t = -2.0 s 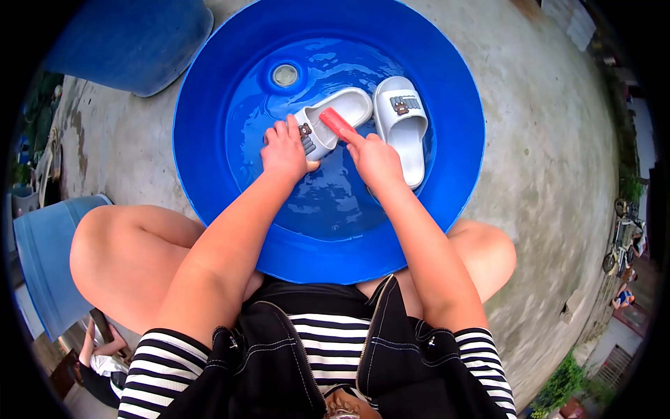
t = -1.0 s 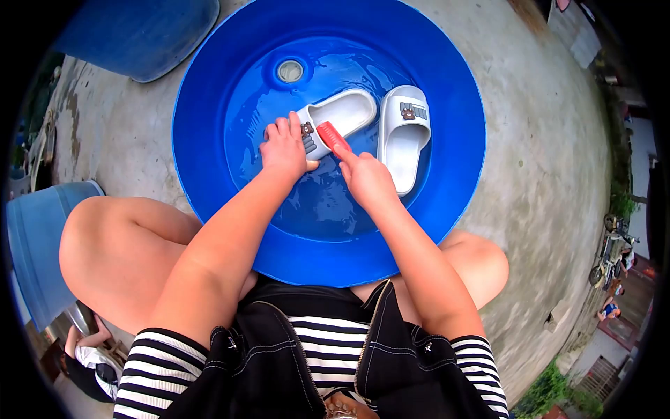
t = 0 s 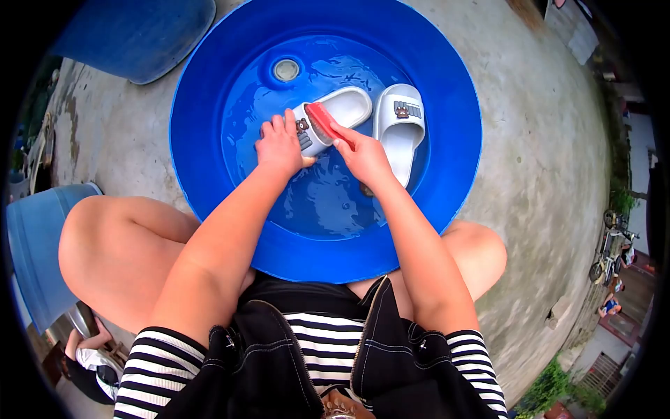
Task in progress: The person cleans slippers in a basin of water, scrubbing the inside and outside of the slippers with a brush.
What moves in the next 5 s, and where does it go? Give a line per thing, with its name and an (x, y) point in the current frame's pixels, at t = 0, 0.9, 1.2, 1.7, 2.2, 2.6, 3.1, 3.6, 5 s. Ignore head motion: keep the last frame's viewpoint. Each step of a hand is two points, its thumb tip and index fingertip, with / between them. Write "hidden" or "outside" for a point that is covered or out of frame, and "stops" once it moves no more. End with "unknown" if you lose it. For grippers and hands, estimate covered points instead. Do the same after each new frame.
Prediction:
white slipper with bear print: (322, 120) (320, 151) (320, 151) (320, 151) (331, 150) (335, 135) (304, 125) (289, 125) (298, 130)
red scrub brush: (329, 126) (429, 114) (427, 113) (418, 113) (386, 133) (395, 119) (374, 134) (345, 152) (370, 133)
left hand: (312, 163)/(284, 110) (404, 203)/(429, 186) (407, 203)/(429, 184) (368, 209)/(379, 196) (332, 151)/(332, 136) (326, 112)/(306, 111) (316, 137)/(299, 129) (314, 142)/(310, 131) (317, 154)/(318, 128)
right hand: (334, 138)/(334, 122) (444, 107)/(429, 108) (441, 105)/(427, 105) (421, 100)/(408, 98) (376, 136)/(369, 135) (384, 131)/(378, 127) (378, 150)/(380, 131) (352, 168)/(341, 155) (378, 153)/(364, 136)

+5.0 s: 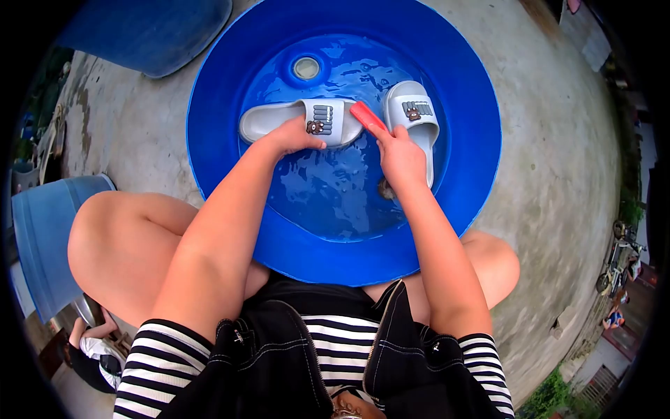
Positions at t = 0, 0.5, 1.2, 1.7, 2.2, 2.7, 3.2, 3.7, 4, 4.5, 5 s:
white slipper with bear print: (301, 122) (305, 120) (303, 123) (301, 123) (301, 124) (300, 122) (300, 123) (303, 122) (303, 121) (302, 121) (316, 122)
red scrub brush: (376, 127) (364, 136) (364, 130) (363, 128) (369, 129) (387, 135) (385, 133) (358, 128) (342, 129) (362, 122) (373, 117)
left hand: (323, 147)/(325, 121) (324, 147)/(327, 122) (322, 148)/(324, 123) (322, 148)/(325, 123) (320, 148)/(322, 126) (321, 146)/(322, 125) (323, 146)/(323, 126) (333, 143)/(332, 132) (328, 142)/(322, 136) (331, 140)/(327, 133) (329, 104)/(330, 114)
right hand: (384, 147)/(370, 130) (367, 149)/(360, 135) (363, 147)/(359, 133) (369, 139)/(364, 129) (371, 143)/(380, 125) (383, 143)/(394, 127) (379, 150)/(386, 130) (359, 150)/(359, 122) (347, 152)/(343, 123) (366, 139)/(367, 116) (373, 134)/(379, 113)

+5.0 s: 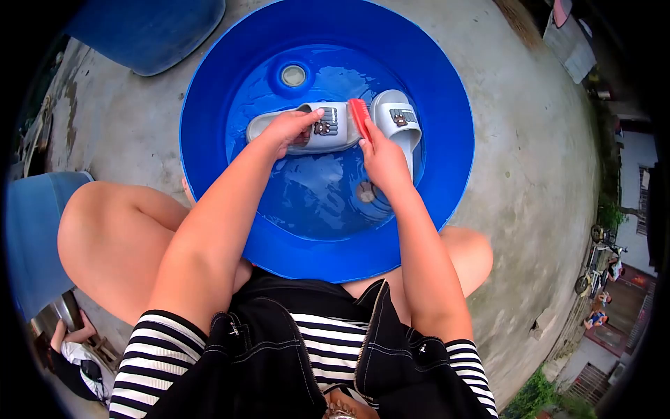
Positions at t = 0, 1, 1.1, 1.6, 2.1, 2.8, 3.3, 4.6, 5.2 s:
white slipper with bear print: (310, 128) (332, 98) (330, 97) (328, 83) (326, 91) (316, 90) (320, 87) (323, 85) (337, 75)
red scrub brush: (363, 126) (374, 116) (399, 103) (376, 93) (382, 80) (357, 80) (366, 78) (346, 88) (398, 72)
left hand: (322, 111)/(321, 121) (368, 114)/(371, 101) (368, 114)/(372, 103) (373, 101)/(374, 96) (367, 106)/(366, 101) (356, 106)/(357, 98) (360, 107)/(361, 98) (359, 105)/(361, 101) (373, 102)/(371, 95)
right hand: (363, 142)/(369, 122) (385, 146)/(383, 114) (404, 133)/(402, 102) (395, 122)/(387, 88) (384, 109)/(385, 80) (363, 112)/(360, 82) (372, 109)/(371, 79) (358, 118)/(353, 89) (404, 94)/(402, 74)

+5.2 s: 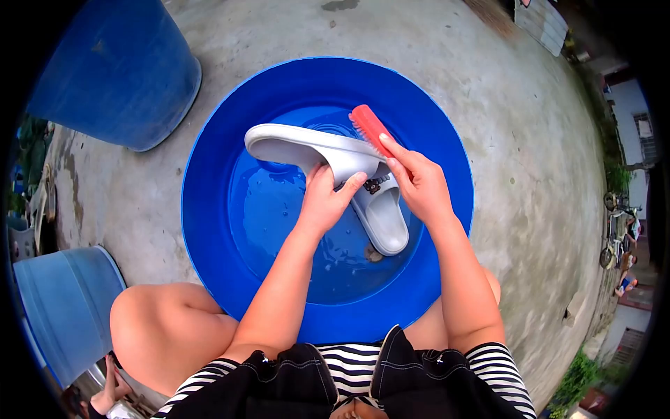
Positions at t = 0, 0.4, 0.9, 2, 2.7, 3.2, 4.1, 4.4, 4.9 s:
white slipper with bear print: (318, 151) (332, 164) (323, 156) (325, 158) (297, 152) (292, 162) (290, 163) (290, 162) (285, 159)
red scrub brush: (378, 137) (353, 159) (354, 161) (354, 160) (372, 142) (334, 165) (348, 152) (354, 147) (322, 170)
left hand: (359, 174)/(356, 163) (359, 188)/(351, 185) (345, 178)/(337, 170) (348, 181)/(341, 174) (343, 168)/(336, 168) (334, 168)/(331, 158) (333, 167)/(332, 158) (332, 166)/(331, 158) (325, 169)/(329, 166)
right hand: (389, 160)/(383, 139) (367, 182)/(356, 163) (371, 182)/(359, 164) (371, 180)/(358, 161) (379, 168)/(376, 140) (348, 194)/(339, 164) (354, 180)/(351, 148) (361, 174)/(357, 144) (339, 201)/(329, 172)

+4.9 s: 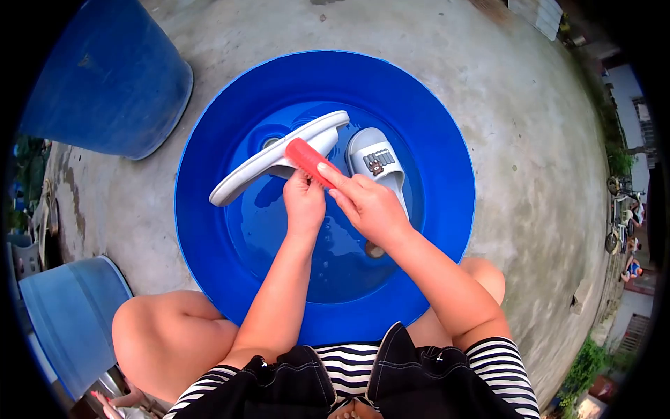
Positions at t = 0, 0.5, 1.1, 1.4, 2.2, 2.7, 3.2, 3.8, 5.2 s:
white slipper with bear print: (280, 157) (281, 199) (294, 161) (289, 152) (288, 154) (317, 157) (335, 176) (307, 173) (316, 175)
red scrub brush: (316, 167) (361, 188) (339, 170) (350, 154) (353, 142) (343, 151) (395, 128) (332, 163) (360, 143)
left hand: (321, 165)/(325, 161) (307, 195)/(294, 200) (326, 181)/(332, 173) (331, 171)/(335, 155) (329, 165)/(330, 149) (326, 159)/(329, 142) (321, 157)/(333, 154) (300, 151)/(305, 147) (301, 141)/(310, 135)
right hand: (336, 197)/(323, 168) (361, 202)/(370, 202) (347, 185)/(359, 188) (351, 172)/(365, 178) (358, 162)/(371, 166) (349, 172)/(362, 170) (383, 137)/(401, 128) (343, 194)/(327, 170) (354, 176)/(361, 137)

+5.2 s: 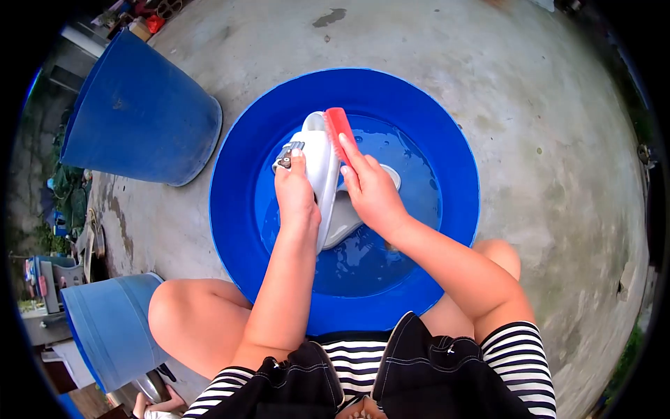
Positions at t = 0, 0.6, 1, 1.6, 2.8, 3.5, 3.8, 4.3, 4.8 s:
white slipper with bear print: (315, 176) (297, 216) (297, 213) (310, 195) (308, 242) (318, 247) (309, 243) (316, 246) (309, 242)
red scrub brush: (343, 141) (324, 170) (327, 166) (350, 145) (334, 201) (331, 198) (334, 204) (331, 189) (336, 197)
left hand: (297, 149)/(307, 143) (279, 198)/(283, 188) (285, 193)/(288, 185) (316, 203)/(311, 188) (290, 198)/(298, 208) (300, 201)/(309, 209) (295, 198)/(299, 204) (297, 201)/(308, 210) (292, 199)/(297, 203)
right hand: (344, 171)/(343, 136) (327, 193)/(322, 160) (331, 181)/(326, 157) (335, 167)/(354, 138) (355, 206)/(333, 197) (351, 206)/(327, 195) (358, 208)/(329, 198) (359, 199)/(332, 190) (357, 203)/(335, 194)

